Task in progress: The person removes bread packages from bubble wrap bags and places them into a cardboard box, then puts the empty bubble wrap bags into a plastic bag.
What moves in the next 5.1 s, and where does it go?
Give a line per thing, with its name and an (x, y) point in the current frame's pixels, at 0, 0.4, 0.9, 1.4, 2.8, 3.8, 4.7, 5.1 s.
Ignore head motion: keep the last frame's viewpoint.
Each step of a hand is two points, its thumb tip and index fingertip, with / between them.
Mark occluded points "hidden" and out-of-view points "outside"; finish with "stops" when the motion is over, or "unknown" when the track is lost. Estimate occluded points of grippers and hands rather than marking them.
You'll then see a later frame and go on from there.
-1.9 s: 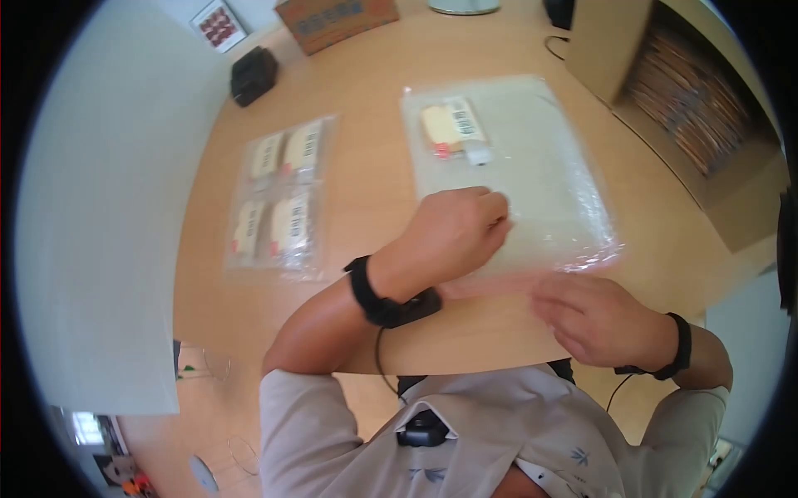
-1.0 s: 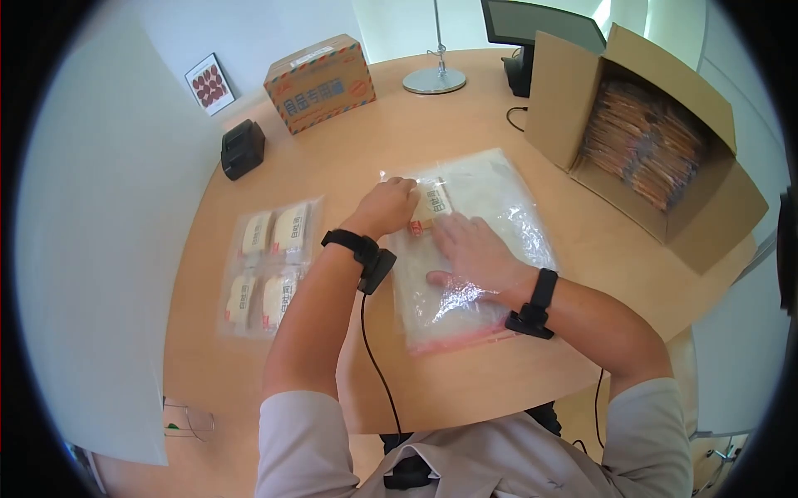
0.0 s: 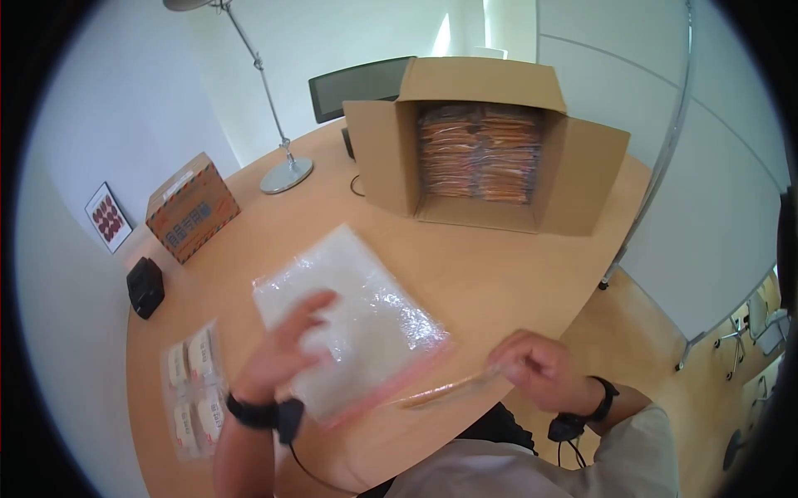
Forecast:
packaged bread slice: (443, 390) (414, 356) (489, 198) (441, 121) hidden hidden hidden hidden
packaged bread slice: (211, 417) (211, 417) (211, 417) (211, 417) (211, 417) (235, 405) (370, 335) (385, 341)
packaged bread slice: (185, 426) (185, 426) (185, 426) (185, 426) (185, 426) (197, 421) (309, 359) (327, 372)
packaged bread slice: (177, 364) (177, 364) (177, 364) (177, 364) (177, 364) (179, 369) (283, 303) (292, 307)
packaged bread slice: (201, 354) (201, 354) (201, 354) (201, 354) (201, 354) (200, 348) (323, 274) (333, 282)
clear plastic bag: (193, 390) (193, 390) (193, 390) (193, 390) (193, 390) (200, 392) (323, 327) (343, 330)
left hand: (332, 361)/(329, 292) (383, 360)/(390, 324) (355, 339)/(348, 307) (319, 367)/(320, 361) (181, 407)/(165, 399) (182, 427)/(186, 431) (280, 391)/(287, 386) (276, 354)/(276, 354)
right hand: (501, 376)/(496, 371) (510, 303)/(496, 287) (499, 213)/(491, 207) (451, 119)/(451, 119) (416, 280)/(427, 277) (205, 341)/(210, 346) (335, 251)/(343, 249) (382, 287)/(388, 282)

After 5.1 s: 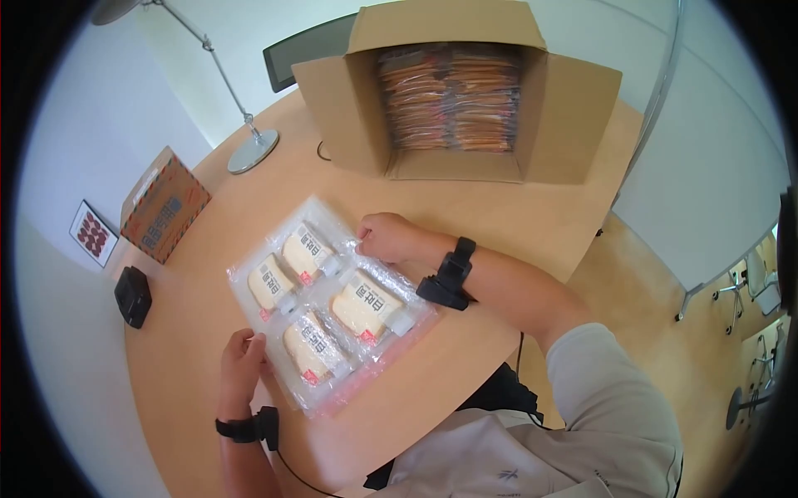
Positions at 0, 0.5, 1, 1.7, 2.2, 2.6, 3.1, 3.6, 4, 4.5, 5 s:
packaged bread slice: (368, 306) (372, 307) (374, 305) (370, 306) (369, 303) (369, 303) (394, 339) (482, 299) (444, 67) (447, 54) (412, 66)
packaged bread slice: (314, 347) (315, 342) (314, 342) (314, 332) (326, 337) stops
clear plastic bag: (322, 301) (323, 296) (321, 296) (329, 290) (326, 295) (298, 311) (324, 295) (330, 297) (328, 294) (326, 288) (315, 290)
left hand: (260, 337)/(261, 336) (262, 332)/(256, 324) (266, 334)/(260, 322) (339, 378)/(332, 348) (315, 342)/(314, 340) (298, 332)/(298, 333) (320, 339)/(314, 331) (322, 343)/(315, 336) (321, 344)/(314, 335) (320, 337)/(313, 327) (339, 367)/(326, 353)
right hand: (357, 251)/(363, 245) (374, 241)/(379, 246) (366, 244)/(373, 250) (369, 252)/(379, 253) (366, 227)/(376, 227) (351, 405)/(334, 393) (420, 387)/(391, 339) (500, 300)/(492, 283) (466, 54)/(459, 56) (441, 47)/(465, 49) (411, 74)/(411, 58)

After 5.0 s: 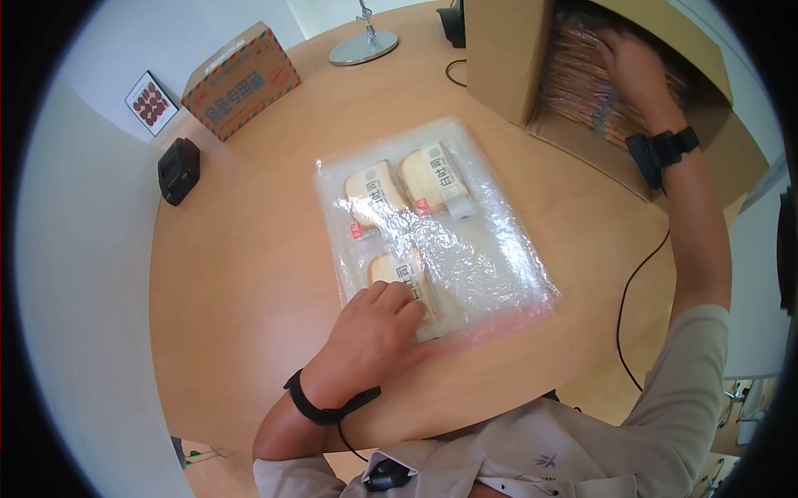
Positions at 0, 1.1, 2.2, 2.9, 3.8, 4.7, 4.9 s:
packaged bread slice: (399, 284) (399, 284) (515, 317) (676, 98) (666, 67) (662, 65) (655, 57)
left hand: (426, 338)/(417, 319) (396, 320)/(393, 315) (500, 386)/(514, 323) (461, 305)/(475, 299) (460, 302)/(466, 297) (459, 311)/(462, 301) (457, 310)/(462, 300)
right hand: (599, 45)/(602, 29) (466, 419)/(455, 399) (605, 370)/(580, 317) (687, 102)/(675, 111) (680, 70)/(674, 69) (672, 76)/(670, 69) (661, 59)/(656, 51)

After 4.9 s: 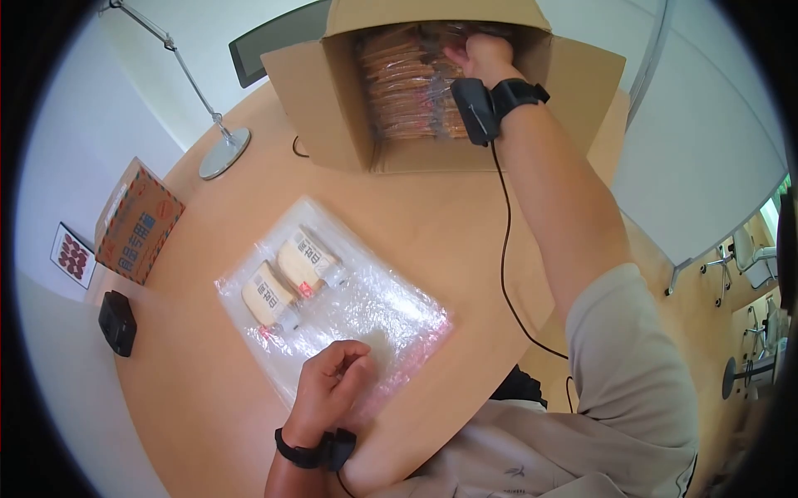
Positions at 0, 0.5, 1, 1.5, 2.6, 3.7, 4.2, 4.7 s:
packaged bread slice: (268, 296) (268, 296) (268, 296) (268, 296) (268, 296) (483, 369) (402, 277) (438, 73)
clear plastic bag: (333, 311) (333, 311) (333, 311) (333, 311) (306, 332) (332, 312) stops
left hand: (363, 365)/(365, 354) (363, 364)/(363, 354) (364, 362)/(364, 354) (366, 361)/(367, 353) (309, 384)/(304, 379) (270, 303)/(250, 276) (347, 296)/(361, 279) (309, 341)/(324, 330)
right hand: (466, 35)/(462, 30) (463, 54)/(458, 37) (474, 49)/(470, 36) (386, 58)/(418, 57) (295, 363)/(289, 342) (516, 366)/(505, 341) (461, 318)/(430, 311) (463, 82)/(453, 91)

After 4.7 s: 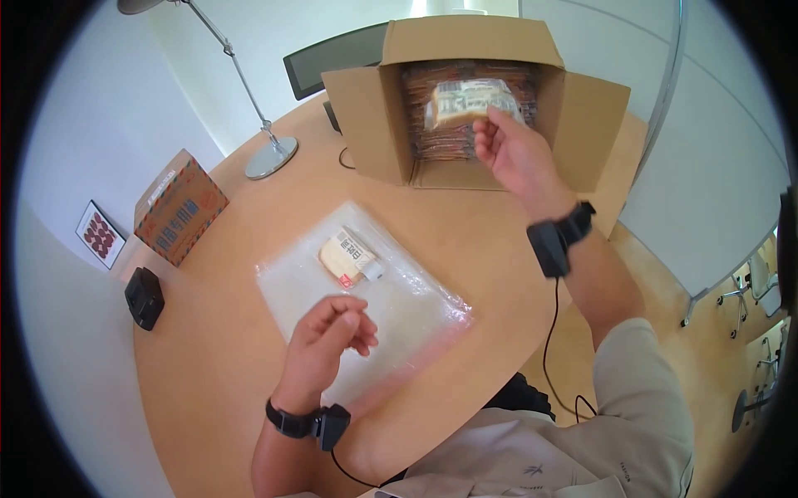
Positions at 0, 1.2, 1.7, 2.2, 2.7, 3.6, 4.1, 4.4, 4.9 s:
clear plastic bag: (363, 305) (363, 305) (357, 309) (346, 300) (363, 307) (363, 315) (361, 314) (358, 319) (345, 316)
left hand: (347, 311)/(361, 304) (361, 385)/(349, 349) (349, 355)/(346, 357) (351, 346)/(350, 346) (338, 328)/(337, 327) (363, 370)/(353, 356) (369, 373)/(361, 365) (353, 342)/(351, 343) (353, 342)/(352, 342)
right hand: (490, 111)/(482, 119) (471, 403)/(458, 400) (449, 430)/(439, 421) (357, 322)/(369, 321) (413, 403)/(410, 394) (448, 380)/(443, 372) (451, 377)/(441, 367) (439, 374)/(428, 360) (348, 296)/(345, 259)

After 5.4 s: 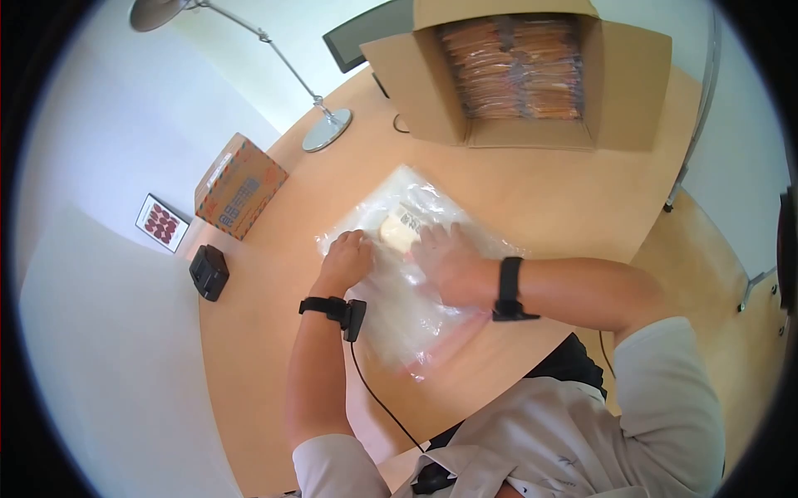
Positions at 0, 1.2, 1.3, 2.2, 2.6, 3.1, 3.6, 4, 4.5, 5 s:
packaged bread slice: (405, 230) (486, 221) (494, 219) (538, 30) (534, 26) hidden hidden hidden hidden hidden
clear plastic bag: (411, 270) (420, 265) (420, 265) (420, 265) (420, 265) (420, 265) (401, 269) (409, 260) (402, 260) (281, 154)
stack of clear plastic bags: (410, 270) (410, 270) (410, 270) (410, 270) (410, 270) (410, 270) (401, 270) (409, 261) (402, 261) (279, 155)
left hand: (368, 243)/(360, 232) (436, 223)/(448, 211) (443, 220)/(458, 211) (375, 301)/(385, 299) (375, 300)/(385, 298) (334, 302)/(328, 295) (331, 270)/(331, 290) (343, 259)/(329, 267) (332, 263)/(343, 261) (241, 250)/(232, 230)
right hand: (425, 287)/(421, 251) (532, 248)/(503, 251) (511, 242)/(493, 248) (530, 23)/(528, 23) (532, 23)/(527, 29) (486, 154)/(491, 157) (428, 235)/(458, 215) (420, 207)/(442, 204) (418, 211)/(409, 208) (366, 128)/(355, 103)

